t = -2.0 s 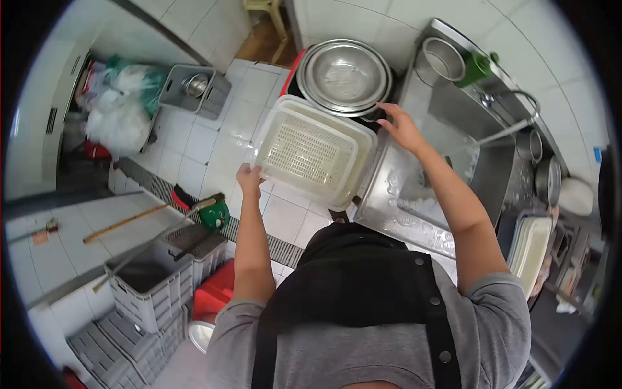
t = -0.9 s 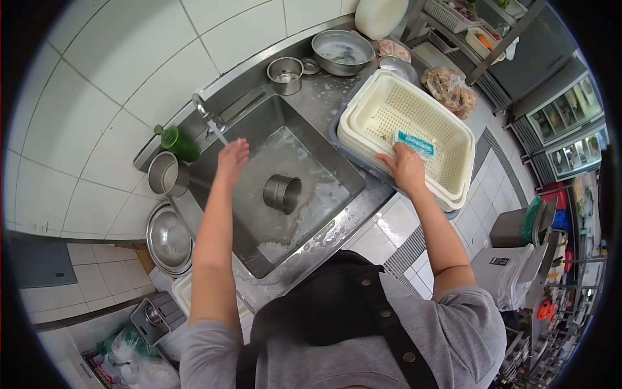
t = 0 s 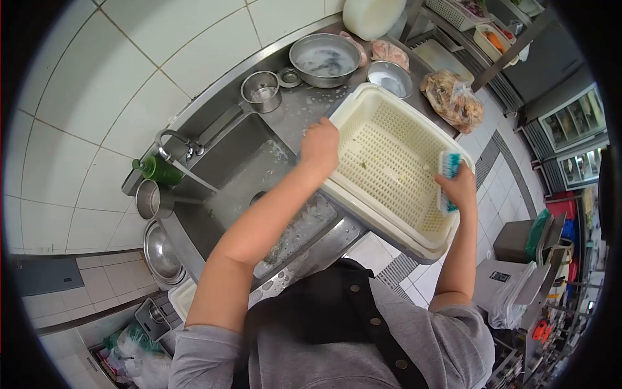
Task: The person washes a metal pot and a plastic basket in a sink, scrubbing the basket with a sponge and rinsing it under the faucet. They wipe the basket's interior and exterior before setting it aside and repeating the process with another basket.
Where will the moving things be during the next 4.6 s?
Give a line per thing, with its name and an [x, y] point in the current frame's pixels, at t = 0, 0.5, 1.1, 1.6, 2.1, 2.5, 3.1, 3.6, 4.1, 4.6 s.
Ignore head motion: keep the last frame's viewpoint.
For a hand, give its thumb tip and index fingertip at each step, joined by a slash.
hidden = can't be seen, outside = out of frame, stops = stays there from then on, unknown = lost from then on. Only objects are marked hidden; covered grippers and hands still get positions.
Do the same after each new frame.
white perforated plastic basket: [394, 165] [347, 113] [212, 237] [223, 185] [188, 209] [197, 232] [196, 231] [201, 234] [199, 219] [231, 233]
teal and white scrub brush: [449, 180] [492, 184] [373, 149] stops
steel pot: [259, 199] [259, 199] hidden hidden [265, 209] [273, 209] [253, 155] [293, 119] [301, 111] [301, 111]
left hand: [326, 142]/[321, 131] [241, 130]/[249, 99] [177, 279]/[174, 263] [195, 172]/[195, 159] [173, 249]/[172, 244] [185, 272]/[187, 278] [180, 275]/[181, 278] [184, 277]/[185, 280] [189, 256]/[191, 259] [214, 266]/[215, 271]
right hand: [440, 178]/[453, 170] [495, 171]/[503, 168] [288, 177]/[287, 156] [238, 175]/[240, 148] [270, 207]/[278, 189] [273, 197]/[276, 197] [243, 178]/[239, 170] [271, 147]/[267, 136] [273, 210]/[270, 207] unknown

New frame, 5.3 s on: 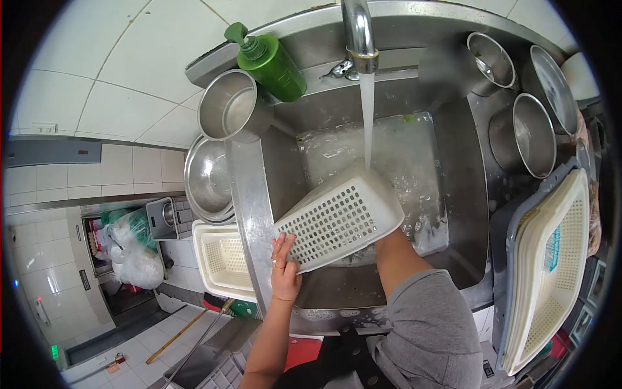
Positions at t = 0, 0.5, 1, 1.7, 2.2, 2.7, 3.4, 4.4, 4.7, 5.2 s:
white perforated plastic basket: [338, 219] [338, 217] [338, 221] [385, 190] [396, 229] [423, 304] [410, 317] [387, 202] [404, 166] [353, 220]
left hand: [295, 263]/[293, 267] [296, 262]/[292, 268] [294, 264]/[294, 267] [373, 138]/[387, 124] [298, 250]/[274, 228] [311, 278]/[301, 256] [313, 263]/[309, 242] [301, 179]/[311, 154] [374, 132]/[402, 106] [261, 249]/[255, 207]

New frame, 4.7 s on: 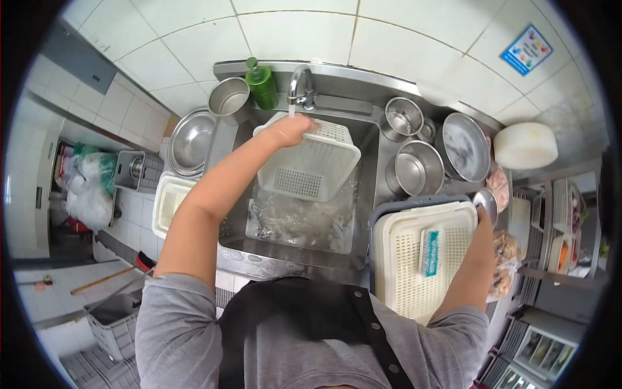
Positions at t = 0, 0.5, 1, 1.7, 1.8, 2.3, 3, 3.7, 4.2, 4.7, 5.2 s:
white perforated plastic basket: [307, 158] [270, 173] [243, 219] [230, 217] [235, 219] [239, 222] [242, 224] [243, 219] [246, 221] [239, 223] [238, 218]
soapy sponge cloth: hidden [495, 198] [270, 199] [237, 215] [227, 229] [205, 197] [200, 184] [193, 241] [210, 238] [261, 219] [283, 213]
left hand: [296, 134]/[317, 127] [218, 174]/[225, 149] [195, 221]/[199, 204] [190, 215]/[190, 199] [192, 214]/[192, 198] [193, 217]/[194, 199] [192, 219]/[192, 196] [195, 213]/[194, 197] [203, 214]/[201, 195] [192, 217]/[192, 198] [193, 217]/[192, 197]
right hand: [467, 211]/[475, 204] [497, 204]/[502, 190] [276, 207]/[273, 188] [243, 225]/[240, 214] [237, 230]/[235, 220] [210, 209]/[207, 204] [202, 194]/[204, 188] [195, 242]/[199, 240] [218, 242]/[218, 238] [252, 225]/[254, 216] [277, 219]/[279, 218]

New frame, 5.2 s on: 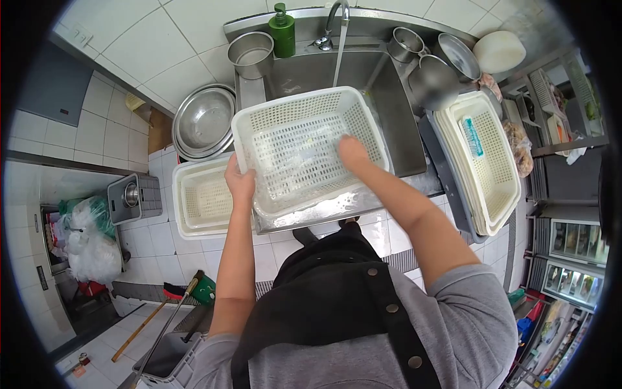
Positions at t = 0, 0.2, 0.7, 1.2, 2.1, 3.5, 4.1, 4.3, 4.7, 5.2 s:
white perforated plastic basket: [309, 151] [313, 152] [306, 155] [305, 172] [319, 175] [319, 176] [322, 179] [323, 178] [330, 168] [340, 144]
soapy sponge cloth: [342, 141] [276, 139] [303, 121] [341, 144] [302, 179] [312, 117] [345, 134] [372, 148] [339, 206] [394, 171]
left hand: [252, 171]/[244, 150] [256, 169]/[246, 148] [251, 186]/[240, 165] [248, 196]/[238, 176] [257, 193]/[249, 171] [259, 194]/[252, 172] [261, 190]/[254, 168] [262, 189]/[257, 167] [268, 182]/[262, 161] [273, 143]/[264, 125]
right hand: [339, 148]/[339, 148] [288, 153]/[284, 147] [296, 129]/[297, 125] [345, 148]/[342, 144] [304, 184]/[304, 177] [310, 121]/[310, 110] [355, 146]/[334, 139] [373, 165]/[361, 156] [335, 217]/[333, 200] [402, 175]/[384, 167]

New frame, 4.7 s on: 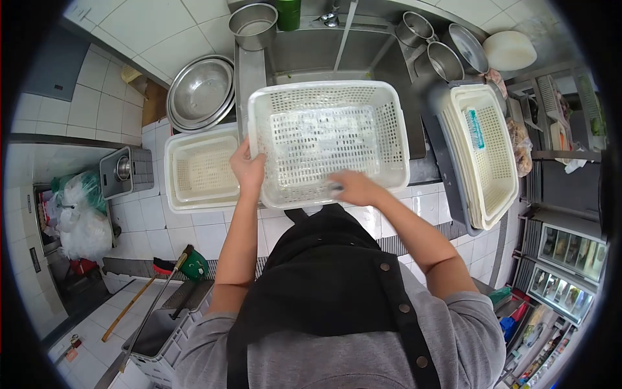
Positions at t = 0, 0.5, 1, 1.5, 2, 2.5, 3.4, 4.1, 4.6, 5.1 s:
white perforated plastic basket: [328, 144] [340, 120] [366, 71] [361, 81] [367, 96] [352, 94] [347, 109] [335, 99] [334, 100] [331, 104]
soapy sponge cloth: [335, 185] [395, 153] [421, 34] [394, 36] [368, 44] [360, 42] [363, 67] [385, 86] [394, 98] [391, 96]
left hand: [263, 155]/[257, 133] [270, 115]/[262, 97] [281, 64]/[289, 80] [286, 65]/[306, 82] [309, 55]/[316, 82] [306, 52]/[317, 71] [294, 73]/[308, 90] [271, 77]/[287, 83] [270, 89]/[286, 87] [265, 109]/[282, 100]
right hand: [330, 195]/[329, 177] [402, 157]/[385, 148] [412, 45]/[422, 32] [379, 43]/[382, 34] [360, 57]/[362, 42] [349, 71]/[351, 45] [368, 75]/[374, 62] [375, 91]/[384, 80] [385, 99]/[397, 95] [387, 92]/[394, 98]

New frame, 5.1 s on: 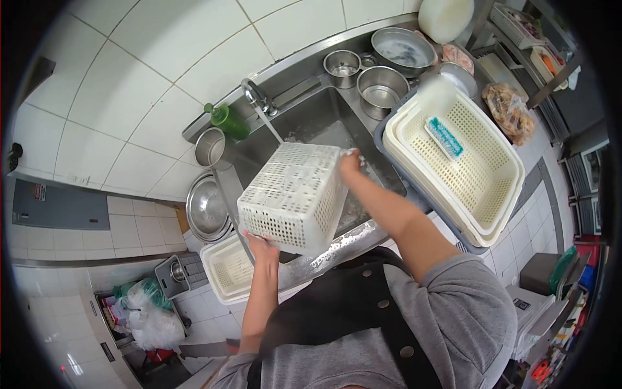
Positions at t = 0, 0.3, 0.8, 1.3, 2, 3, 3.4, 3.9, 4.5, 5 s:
white perforated plastic basket: [294, 196] [291, 207] [301, 201] [318, 145] [281, 171] [276, 166] [280, 155] [307, 141] [310, 148] [308, 159]
soapy sponge cloth: [349, 155] [321, 140] [292, 151] [433, 58] hidden hidden hidden hidden hidden hidden
left hand: [243, 227]/[254, 212] [225, 220]/[242, 215] [264, 178]/[273, 197] [273, 129]/[280, 125] [257, 175]/[256, 166] [258, 184]/[256, 174] [260, 164]/[246, 159] [265, 115]/[269, 107] [277, 130]/[276, 124] [286, 123]/[288, 118]
right hand: [341, 155]/[355, 153] [313, 143]/[314, 153] [291, 155]/[293, 151] [435, 54]/[432, 51] [277, 114]/[271, 117] [274, 127]/[271, 124] [267, 125]/[264, 125] [333, 111]/[322, 98] [337, 146]/[338, 143] [337, 157]/[334, 145]

